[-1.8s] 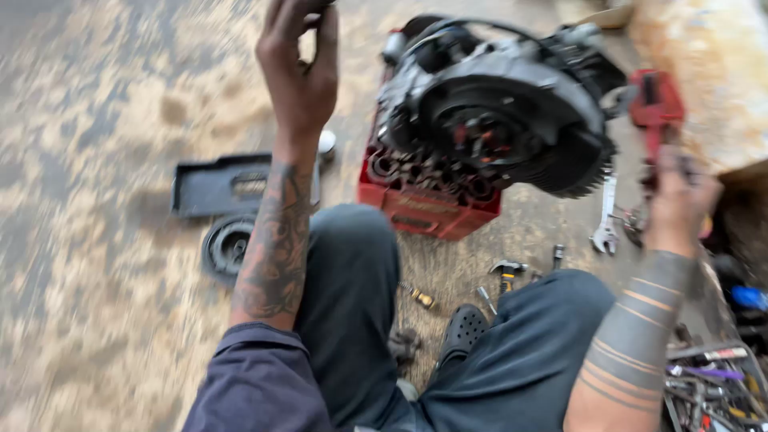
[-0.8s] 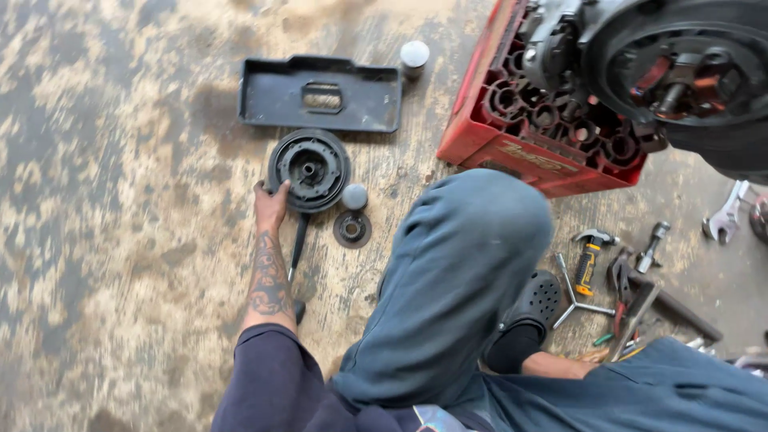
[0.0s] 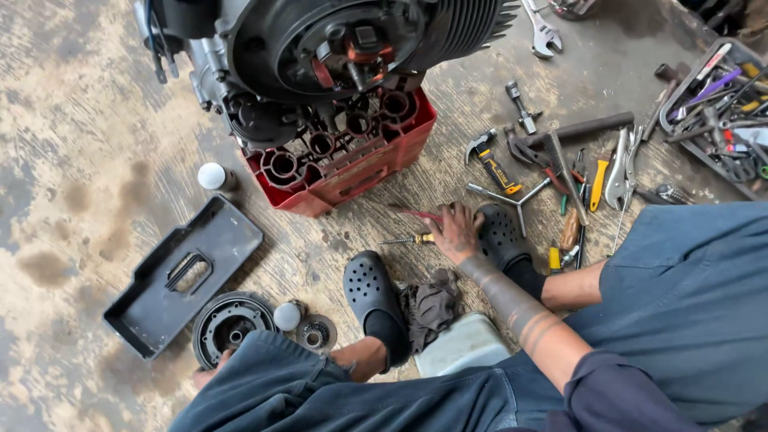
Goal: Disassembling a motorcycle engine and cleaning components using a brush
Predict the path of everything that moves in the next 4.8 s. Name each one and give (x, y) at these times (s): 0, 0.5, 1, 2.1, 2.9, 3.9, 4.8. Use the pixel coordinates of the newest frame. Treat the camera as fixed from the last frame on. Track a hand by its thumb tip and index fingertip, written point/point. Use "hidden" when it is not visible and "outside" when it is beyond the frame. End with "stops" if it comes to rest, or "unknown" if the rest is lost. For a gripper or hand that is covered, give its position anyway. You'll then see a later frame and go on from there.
finned flywheel fan: (234, 330) (210, 313) outside outside (454, 253) (394, 112) (402, 92)
red-handled brush: (420, 216) (419, 213) (437, 224) stops
left hand: (225, 375)/(194, 381) (227, 376)/(212, 360) outside outside (368, 300)/(397, 256) (298, 161)/(250, 103) (295, 121)/(236, 80)
right hand: (429, 220)/(441, 211) (431, 222)/(439, 219) (373, 244)/(379, 238) (524, 330)/(461, 289) (564, 271)/(558, 186) (466, 68)/(456, 53) (451, 42)/(478, 26)

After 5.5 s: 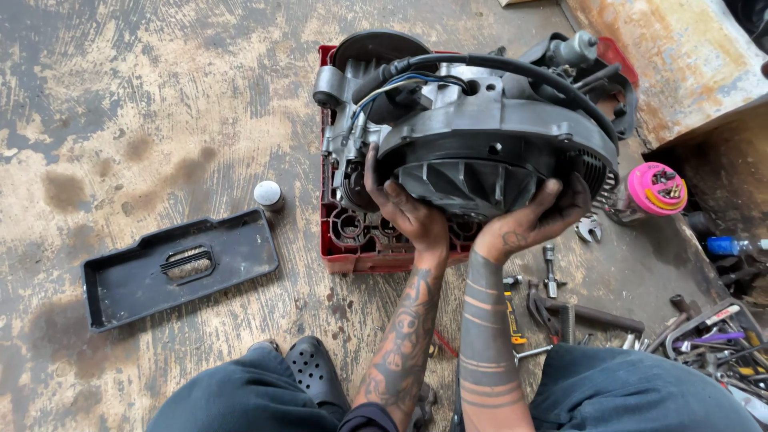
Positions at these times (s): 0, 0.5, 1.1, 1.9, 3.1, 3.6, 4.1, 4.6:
shiny silver piston: (269, 196) (269, 196) (269, 196) (269, 196) (276, 190) (258, 220) (327, 350) (258, 389)
left hand: (384, 190)/(369, 152) (455, 194)/(374, 153) (466, 197)/(386, 157) (459, 207)/(412, 163) (273, 204)/(271, 174) (263, 232)/(260, 203) (329, 382)/(329, 326) (225, 386)/(255, 367)
right hand: (559, 182)/(584, 182) (492, 206)/(566, 169) (501, 211)/(561, 164) (512, 215)/(561, 176) (420, 348)/(437, 320) (415, 336)/(433, 318) (415, 341)/(429, 322) (426, 343)/(427, 319)

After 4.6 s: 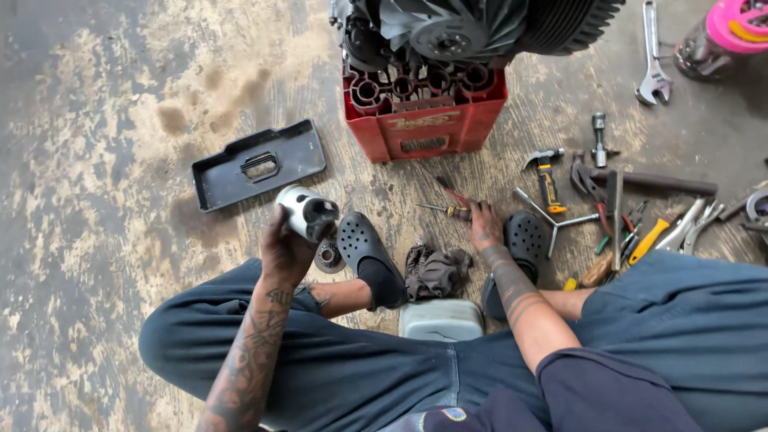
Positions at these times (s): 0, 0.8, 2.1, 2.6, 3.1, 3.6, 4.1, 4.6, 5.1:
red-handled brush: (455, 194) (456, 206) (472, 210) (472, 210) (472, 210) (472, 210) (472, 210) (458, 204) (448, 187)
shiny silver piston: (306, 212) (318, 221) (520, 185) (512, 183) (507, 177) stops
dark grey piston: hidden hidden (333, 234) (354, 200) (473, 171) stops
round metal clutch hub with gear: (329, 257) (329, 257) (329, 257) (329, 257) (329, 257) (329, 257) (337, 255) (305, 233) (289, 155)
left hand: (279, 202)/(303, 198) (317, 214)/(317, 218) (339, 246)/(326, 226) (360, 218)/(351, 193) (463, 185)/(472, 162) (328, 210)/(312, 199) (342, 255)/(331, 246) (305, 239)/(296, 232) (277, 160)/(281, 151)
right hand: (469, 226)/(470, 204) (466, 218)/(473, 206) (509, 193)/(527, 169) (500, 194)/(522, 168) (516, 204)/(551, 185) (520, 195)/(550, 186) (520, 196)/(546, 183) (469, 229)/(472, 206) (469, 206)/(462, 191)

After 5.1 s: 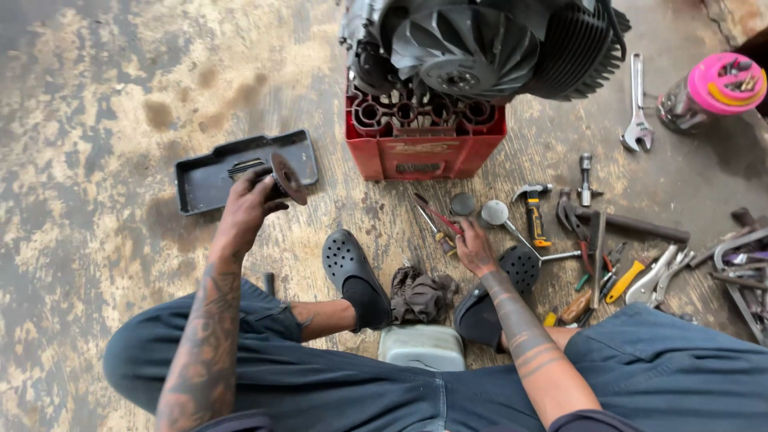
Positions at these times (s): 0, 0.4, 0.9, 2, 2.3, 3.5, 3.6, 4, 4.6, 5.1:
red-handled brush: (439, 216) (436, 154) (491, 116) (473, 197) (507, 157) (494, 194) (504, 167) (519, 157) (495, 186) (521, 162)
round metal clutch hub with gear: (286, 179) (266, 215) (322, 216) (406, 158) (407, 164) (424, 174) (425, 179) (427, 183) (434, 184) (428, 188)
left hand: (271, 179)/(276, 169) (286, 176)/(297, 172) (348, 160)/(359, 164) (401, 162)/(410, 177) (403, 166)/(412, 180) (412, 175)/(418, 187) (415, 175)/(422, 186) (420, 174)/(426, 184) (425, 173)/(431, 182) (424, 181)/(429, 189)
right hand: (457, 235)/(452, 220) (447, 165)/(423, 177) (501, 98)/(492, 137) (490, 194)/(513, 179) (521, 162)/(547, 155) (515, 182)/(537, 172) (516, 175)/(539, 164) (525, 170)/(551, 158) (507, 187)/(530, 173) (527, 174)/(554, 158)

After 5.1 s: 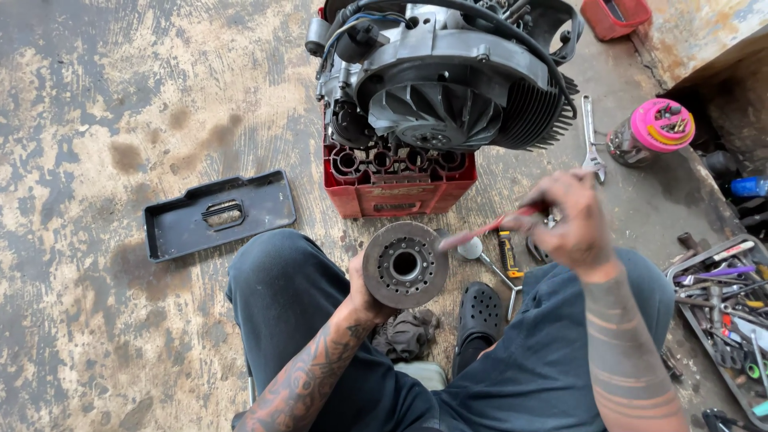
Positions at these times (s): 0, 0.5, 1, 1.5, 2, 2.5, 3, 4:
red-handled brush: (488, 228) (460, 261) (483, 220) (468, 244) (482, 227) (471, 245) (494, 219) (472, 233)
left hand: (400, 240)/(406, 246) (403, 235)/(408, 239) (407, 239)/(411, 243) (412, 241)/(415, 243) (415, 245)/(418, 246) (414, 246)/(418, 246) (417, 250)/(420, 248) (421, 257)/(424, 252)
right hand: (495, 231)/(518, 214) (473, 247)/(497, 230) (494, 220)/(517, 209) (484, 232)/(507, 219) (494, 229)/(518, 215) (489, 235)/(513, 220) (503, 223)/(528, 210) (489, 227)/(515, 215)

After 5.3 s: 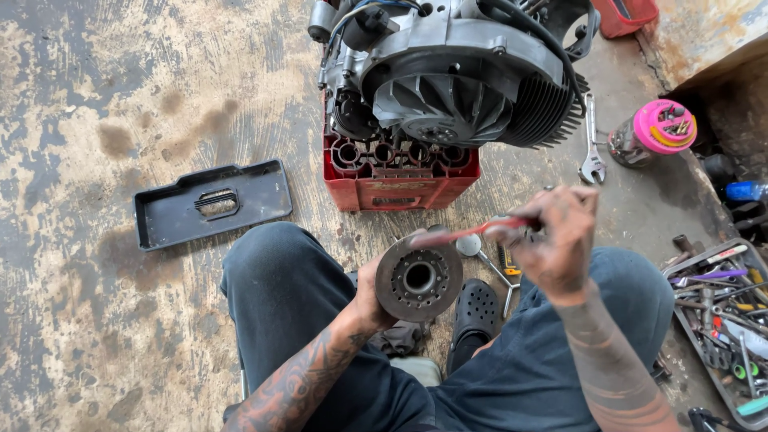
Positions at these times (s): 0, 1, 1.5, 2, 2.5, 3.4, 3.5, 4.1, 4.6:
red-handled brush: (472, 232) (457, 252) (457, 255) (462, 236) (444, 269) (475, 232) (438, 275) (474, 233) (449, 264)
round metal clutch hub with gear: (419, 277) (429, 276) (424, 271) (421, 268) (420, 265) (397, 246) (395, 245) (397, 252) (403, 250)
left hand: (426, 269)/(431, 255) (441, 270)/(440, 235) (448, 282)/(423, 234) (431, 266)/(416, 252) (430, 269)/(416, 253) (411, 249)/(409, 242) (407, 248)/(407, 242) (399, 245)/(407, 244) (391, 232)/(405, 238)
right hand: (487, 234)/(512, 220) (477, 250)/(504, 233) (471, 253)/(492, 235) (477, 238)/(501, 224) (458, 259)/(483, 239) (481, 233)/(508, 222) (456, 259)/(481, 245) (481, 237)/(506, 227) (465, 256)/(487, 244)

